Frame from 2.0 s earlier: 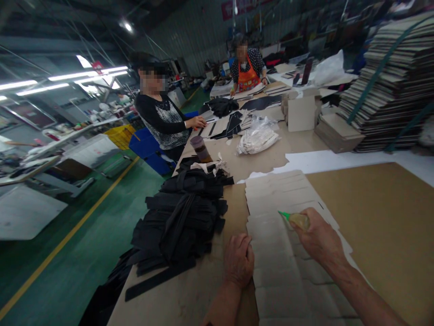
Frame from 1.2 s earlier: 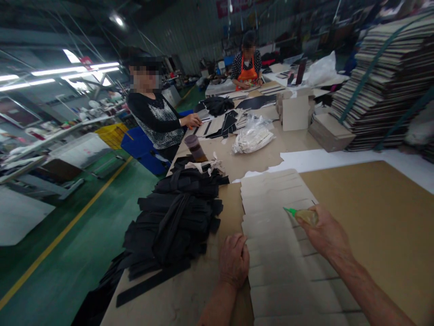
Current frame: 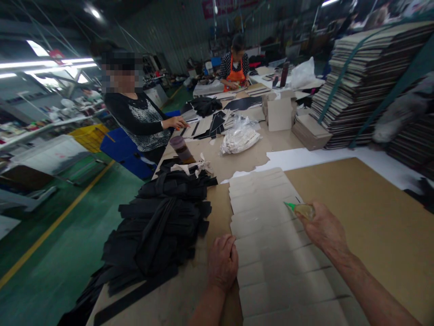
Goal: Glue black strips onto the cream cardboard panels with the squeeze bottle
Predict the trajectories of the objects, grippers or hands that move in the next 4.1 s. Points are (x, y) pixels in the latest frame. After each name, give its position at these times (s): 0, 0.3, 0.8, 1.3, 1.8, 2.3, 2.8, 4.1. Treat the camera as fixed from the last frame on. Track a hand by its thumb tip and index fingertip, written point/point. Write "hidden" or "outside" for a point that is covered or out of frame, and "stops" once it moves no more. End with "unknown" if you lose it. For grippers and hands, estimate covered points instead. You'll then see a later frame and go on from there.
glue squeeze bottle with green nozzle: (304, 211) (299, 212) (315, 208) (305, 211) (303, 210) (290, 212) (285, 211) (257, 221)
right hand: (297, 211)/(303, 211) (296, 213)/(302, 212) (306, 209)/(314, 208) (302, 210)/(309, 210) (294, 211)/(302, 210) (286, 213)/(293, 212) (279, 211)/(287, 210) (254, 222)/(261, 219)

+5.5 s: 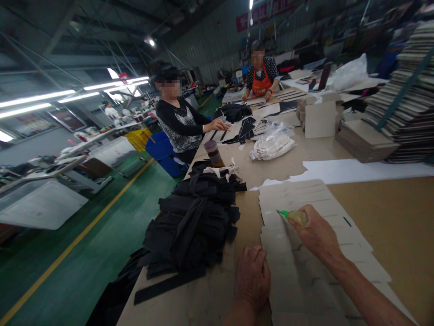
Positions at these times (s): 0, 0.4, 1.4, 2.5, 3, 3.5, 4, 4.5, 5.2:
glue squeeze bottle with green nozzle: (297, 217) (293, 219) (315, 216) (332, 213) (327, 215) (337, 210) (356, 209) (362, 211) (347, 210)
left hand: (261, 261)/(267, 253) (261, 261)/(268, 253) (262, 261)/(267, 253) (261, 260)/(267, 252) (261, 260)/(266, 252) (260, 259)/(266, 251) (260, 257)/(262, 248) (258, 224)/(264, 219) (260, 225)/(266, 220)
right hand: (289, 218)/(296, 219) (290, 218)/(296, 218) (305, 216)/(314, 217) (320, 214)/(331, 215) (323, 214)/(332, 215) (328, 210)/(337, 210) (345, 210)/(352, 207) (354, 210)/(361, 209) (341, 210)/(347, 209)

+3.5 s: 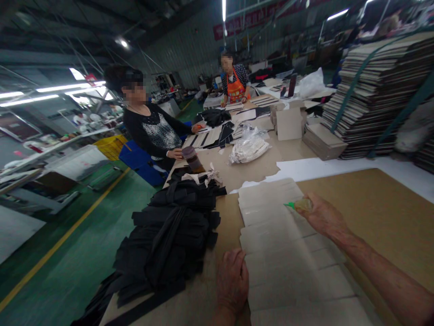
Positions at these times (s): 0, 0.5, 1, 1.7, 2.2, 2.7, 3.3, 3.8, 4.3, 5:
glue squeeze bottle with green nozzle: (303, 206) (318, 204) (322, 204) (311, 205) (312, 204) (327, 199) (318, 192) (313, 192) (302, 192) (290, 193)
left hand: (240, 262)/(245, 253) (239, 261)/(241, 251) (237, 227)/(243, 222) (239, 228)/(245, 222) (239, 227)/(245, 223) (240, 227)/(245, 222) stops
right hand: (296, 207)/(303, 206) (310, 205)/(315, 202) (316, 204)/(322, 203) (306, 206)/(311, 204) (308, 205)/(314, 205) (317, 202)/(326, 200) (311, 194)/(320, 192) (304, 192)/(312, 191) (297, 193)/(305, 191) (284, 196)/(292, 193)

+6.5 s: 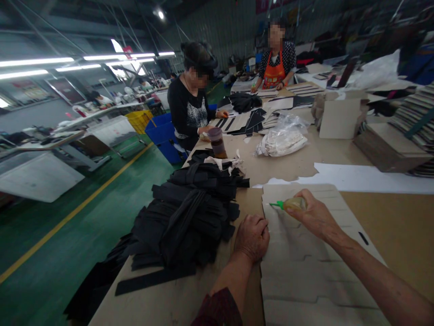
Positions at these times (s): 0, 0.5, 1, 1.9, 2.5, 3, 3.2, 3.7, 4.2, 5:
glue squeeze bottle with green nozzle: (294, 205) (290, 198) (283, 199) (298, 196) (316, 196) (317, 194) (317, 194) (335, 195) (328, 194) (344, 193)
right hand: (285, 207)/(293, 203) (283, 200)/(292, 197) (281, 200)/(287, 197) (293, 198)/(301, 196) (308, 196)/(317, 195) (312, 196)/(322, 195) (311, 195)/(320, 194) (324, 196)/(335, 195) (323, 196)/(333, 195) (334, 194)/(345, 194)

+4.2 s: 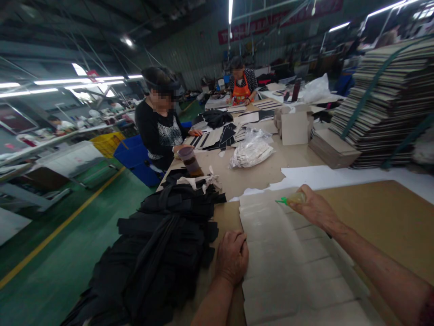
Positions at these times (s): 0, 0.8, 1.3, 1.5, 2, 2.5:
glue squeeze bottle with green nozzle: (295, 198) (307, 194) (296, 196) (312, 194) (310, 193) (322, 191)
right hand: (291, 200)/(299, 198) (300, 197)/(308, 195) (294, 198)/(301, 195) (303, 196)/(311, 194) (301, 196)/(310, 193) (315, 194)/(324, 191)

